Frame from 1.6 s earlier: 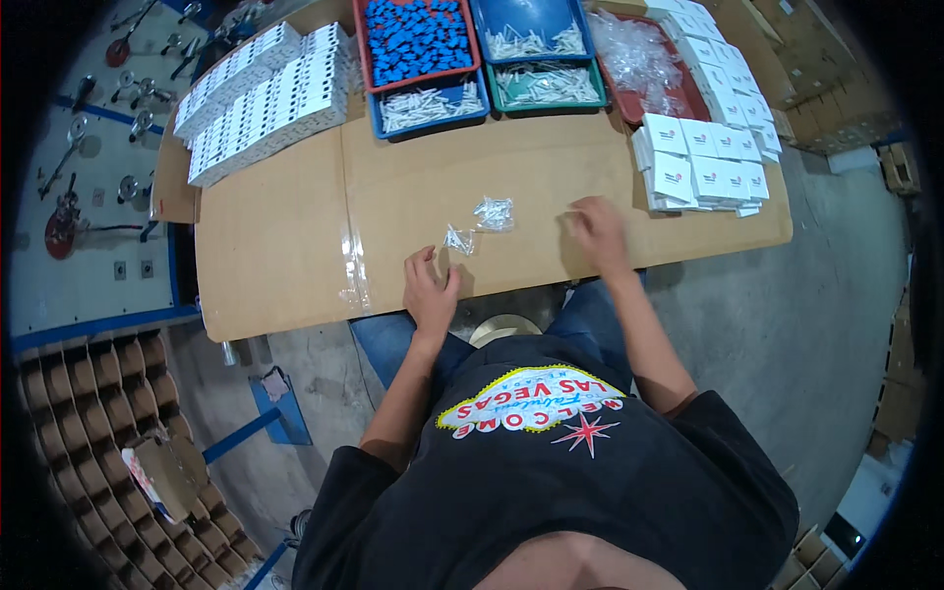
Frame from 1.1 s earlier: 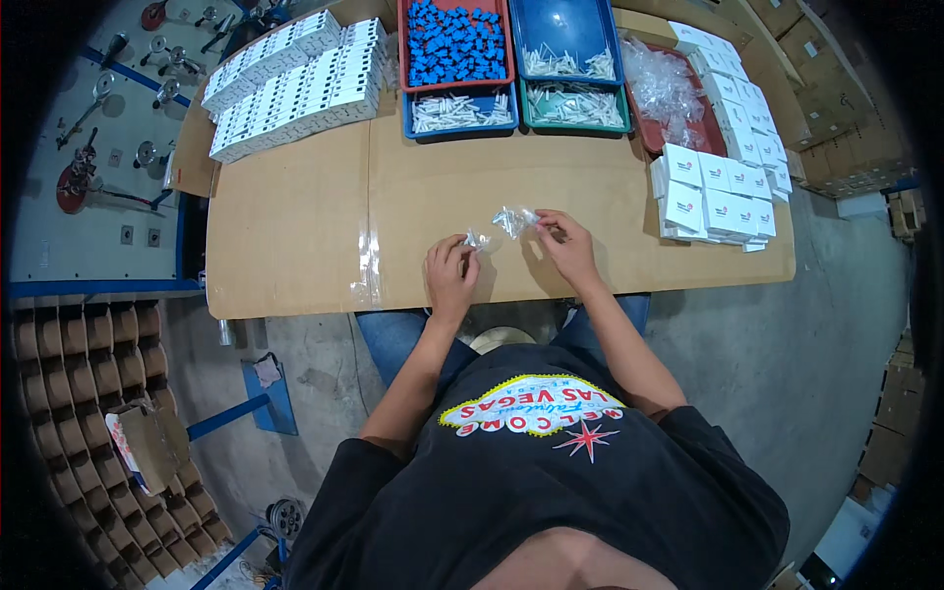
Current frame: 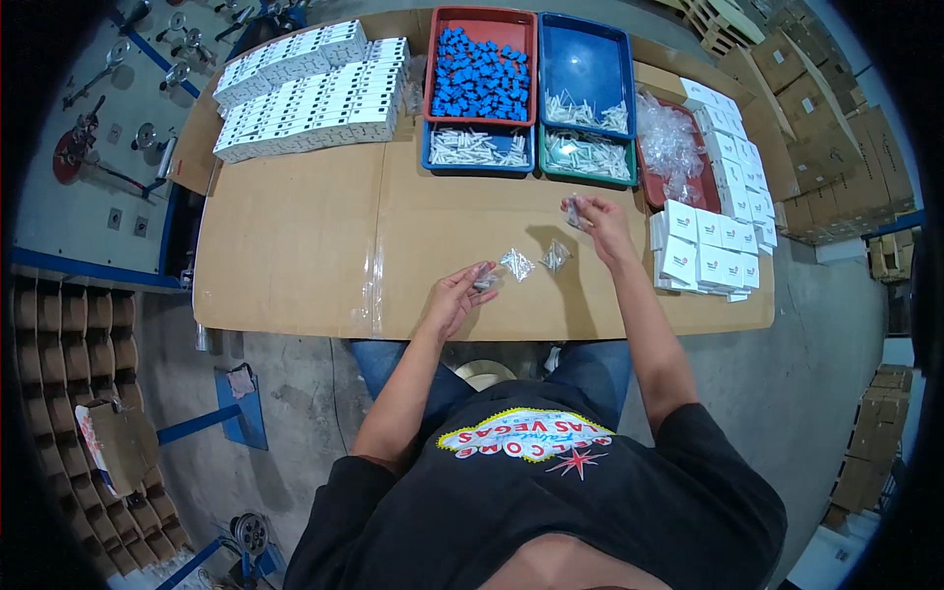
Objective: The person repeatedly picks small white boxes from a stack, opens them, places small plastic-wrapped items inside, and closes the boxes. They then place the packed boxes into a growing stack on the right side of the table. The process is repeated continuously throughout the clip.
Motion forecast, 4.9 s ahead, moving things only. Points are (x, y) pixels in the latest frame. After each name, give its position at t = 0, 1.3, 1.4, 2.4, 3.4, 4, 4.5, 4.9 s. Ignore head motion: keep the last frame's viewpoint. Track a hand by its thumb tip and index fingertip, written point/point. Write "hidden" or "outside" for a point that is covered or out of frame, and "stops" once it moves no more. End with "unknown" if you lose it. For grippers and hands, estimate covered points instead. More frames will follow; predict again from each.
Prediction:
small clear bag of screws and plugs: (574, 212) (569, 153) (632, 168) hidden hidden hidden hidden hidden
small clear bag of screws and plugs: (484, 282) (475, 292) (482, 292) (526, 271) (582, 140) hidden hidden hidden
left hand: (473, 270)/(488, 265) (471, 272)/(476, 274) (475, 273)/(478, 275) (517, 256)/(518, 251) (484, 271)/(472, 255) (481, 271)/(470, 256) unknown
right hand: (577, 199)/(571, 200) (574, 152)/(573, 161) (630, 159)/(622, 161) (540, 276)/(534, 268) (585, 136)/(584, 128) (640, 187)/(636, 181) (562, 251)/(565, 249) (569, 252)/(564, 245)

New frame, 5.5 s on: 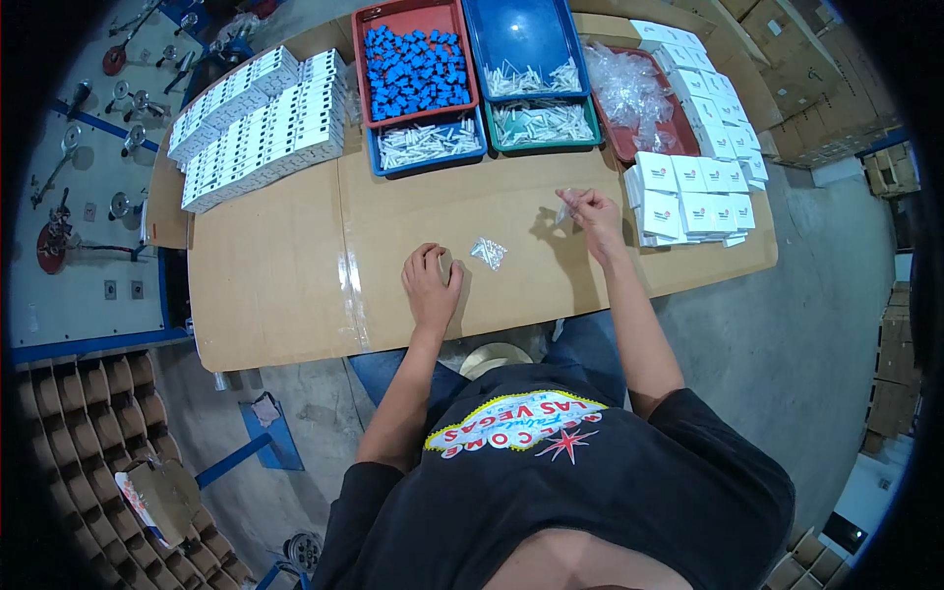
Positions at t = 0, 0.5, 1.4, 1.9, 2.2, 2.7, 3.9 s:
small clear bag of screws and plugs: (565, 209) (568, 109) (562, 73) (544, 62) (613, 66) hidden hidden
small clear bag of screws and plugs: (488, 254) (488, 254) (488, 254) (488, 254) (488, 254) (488, 252) (563, 208)
right hand: (569, 194)/(571, 199) (560, 90)/(559, 94) (562, 67)/(563, 67) (547, 52)/(552, 49) (612, 57)/(613, 66) (523, 250)/(511, 238) (579, 200)/(566, 193)

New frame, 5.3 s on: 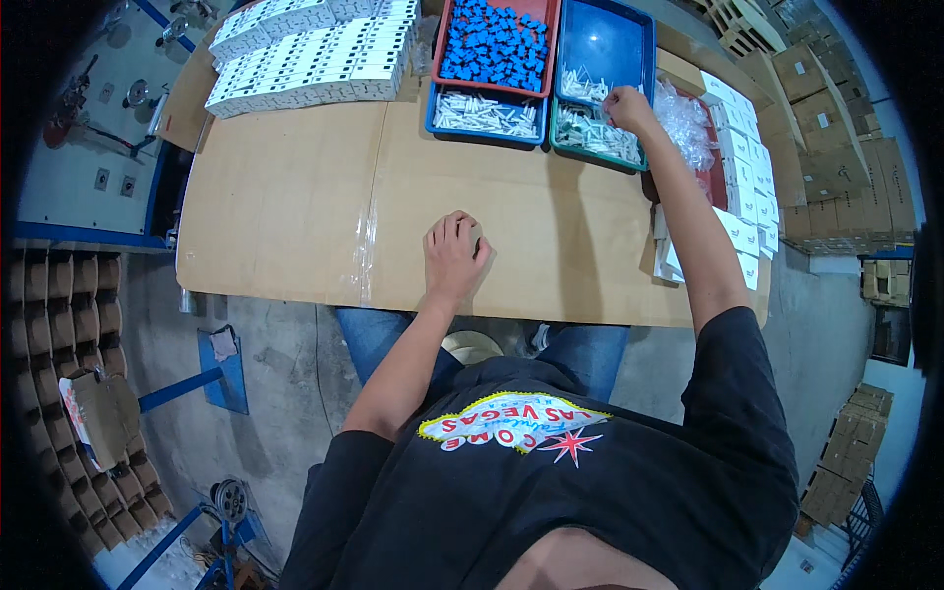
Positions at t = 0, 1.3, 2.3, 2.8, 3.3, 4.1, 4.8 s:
white plastic box base: hidden hidden hidden hidden hidden (432, 212) (424, 246)
white square box lid with logo: hidden hidden hidden hidden hidden (427, 206) (421, 242)
left hand: (480, 241)/(470, 225) (468, 240)/(459, 222) (385, 216)/(365, 194) (386, 213)/(365, 191) (385, 215)/(363, 195) (395, 213)/(377, 194) (409, 256)/(385, 236)
right hand: (599, 106)/(602, 106) (598, 306)/(599, 299) (353, 16)/outside (355, 10)/outside (371, 16)/outside (432, 270)/(435, 215) (434, 263)/(438, 223)

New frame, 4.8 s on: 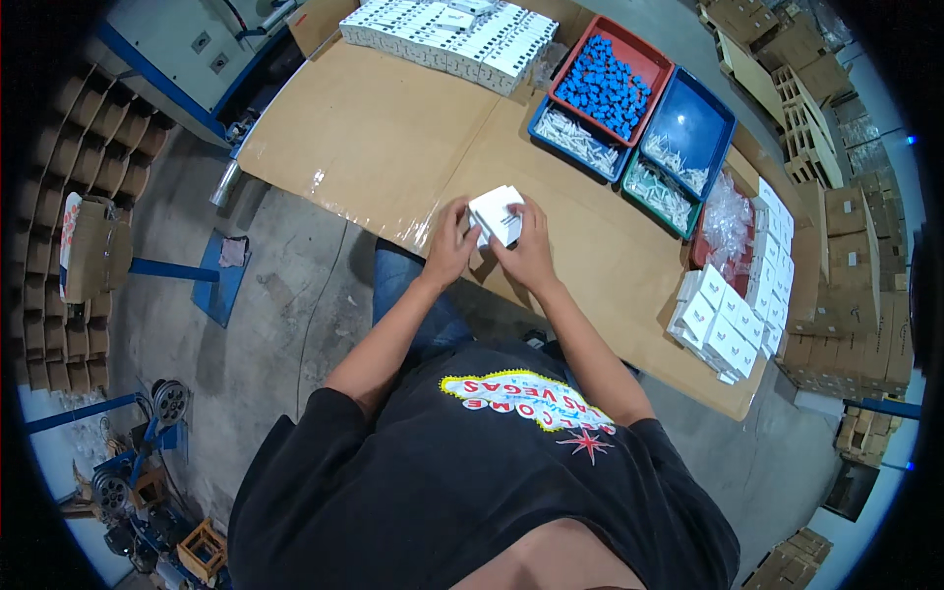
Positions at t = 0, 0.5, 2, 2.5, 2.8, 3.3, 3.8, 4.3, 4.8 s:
white plastic box base: (494, 221) (537, 296) (576, 269) (557, 268) (553, 273) (561, 284) (559, 281) (525, 272) (528, 269)
white square box lid with logo: (499, 212) (536, 284) (561, 276) (582, 276) (591, 274) (601, 271) stops
small blue plastic connector: hidden hidden hidden (555, 250) (555, 257) (560, 272) (558, 277) (574, 277) hidden
left hand: (477, 225)/(463, 200) (531, 250)/(553, 267) (563, 264)/(554, 237) (552, 267)/(553, 248) (533, 263)/(555, 248) (547, 294)/(561, 259) (550, 297)/(559, 273) (508, 279)/(512, 245) (500, 249)/(514, 239)
right hand: (496, 239)/(516, 206) (525, 315)/(547, 257) (551, 290)/(578, 249) (592, 285)/(581, 278) (611, 274)/(601, 275) (556, 278)/(566, 272) (551, 280)/(553, 272) (570, 280)/(570, 276) (565, 214)/(563, 211)

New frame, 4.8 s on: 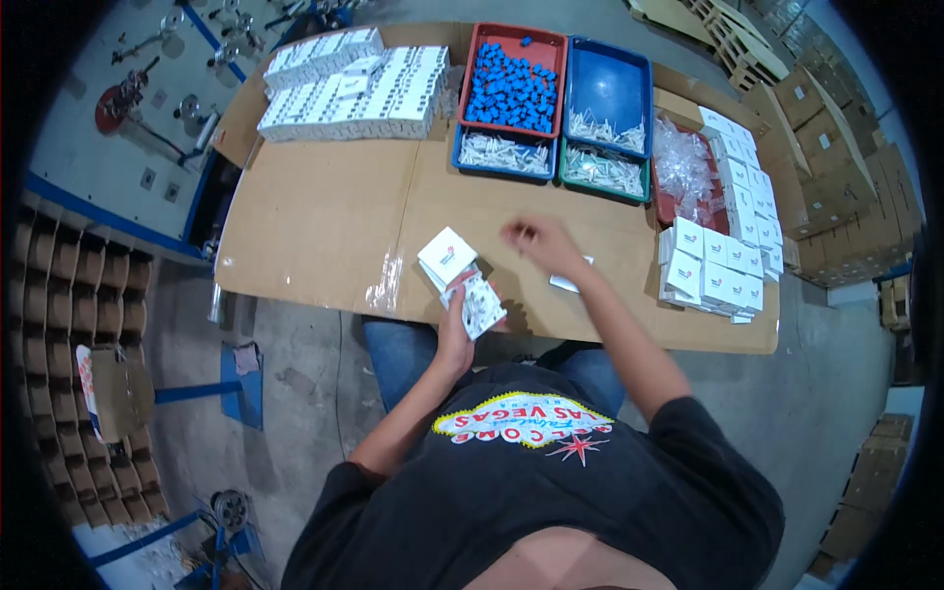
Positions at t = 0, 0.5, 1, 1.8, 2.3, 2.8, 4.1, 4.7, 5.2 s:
white plastic box base: (475, 305) (528, 292) (545, 276) stops
white plastic box base: (447, 260) (447, 260) (447, 260) (491, 321) (499, 319) (511, 308) (490, 312) (504, 320) (498, 301)
white square box lid with logo: (447, 254) (447, 254) (447, 254) (501, 316) (517, 312) (584, 270) (602, 269) stops
small clear bag of screws and plugs: hidden (549, 285) (563, 256) stops
small clear bag of screws and plugs: hidden hidden hidden hidden hidden (506, 309) (491, 308) (515, 323) (526, 282)
left hand: (462, 288)/(474, 273) (511, 273)/(516, 266) (515, 323)/(498, 298) (466, 288)/(503, 298) (477, 289)/(511, 298) (493, 289)/(519, 285) (495, 313)/(495, 284) (500, 306)/(512, 297) (499, 292)/(491, 286)
right hand: (510, 232)/(509, 229) (553, 290)/(556, 290) (498, 268)/(503, 250) (483, 343)/(481, 294) (490, 336)/(491, 295) (562, 282)/(580, 262) (547, 193)/(548, 191) (514, 325)/(518, 325) (567, 274)/(568, 266)

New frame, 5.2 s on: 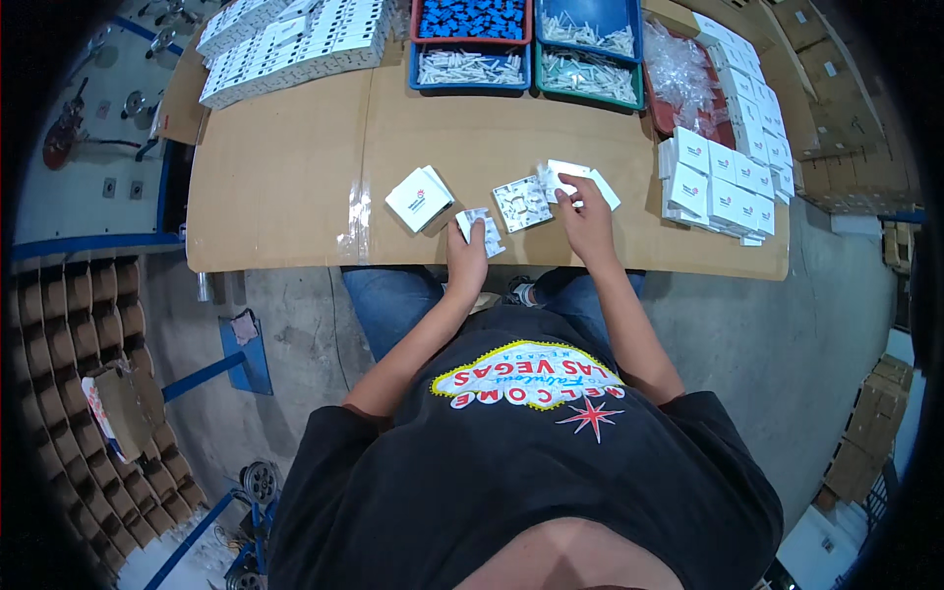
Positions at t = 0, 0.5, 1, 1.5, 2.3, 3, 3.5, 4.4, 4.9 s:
white plastic box base: (479, 232) (493, 208) (485, 207) (485, 207) (485, 207) (485, 207) (485, 207) (485, 207) hidden
white plastic box base: (419, 204) (412, 195) (454, 251) (486, 262) (495, 251) (469, 240) (461, 234) (477, 247) (489, 203)
white square box lid with logo: (417, 198) (408, 191) (457, 247) (490, 258) (583, 191) (608, 203) stops
small clear bag of screws and plugs: (506, 209) (513, 161) stops
small clear bag of screws and plugs: hidden hidden hidden hidden (492, 248) (474, 237) (463, 229) (537, 205) (547, 137)
left hand: (479, 221)/(471, 214) (499, 247)/(489, 226) (428, 239)/(471, 243) (463, 227)/(499, 230) (502, 257)/(502, 216) (476, 249)/(469, 211) (461, 227)/(461, 205) (472, 232)/(481, 216) (490, 213)/(464, 194)
right hand: (554, 194)/(555, 185) (405, 215)/(415, 172) (457, 271)/(439, 216) (480, 281)/(482, 230) (571, 199)/(590, 181) (498, 230)/(499, 226) (519, 98)/(528, 82) (540, 209)/(539, 203) (508, 197)/(508, 185)

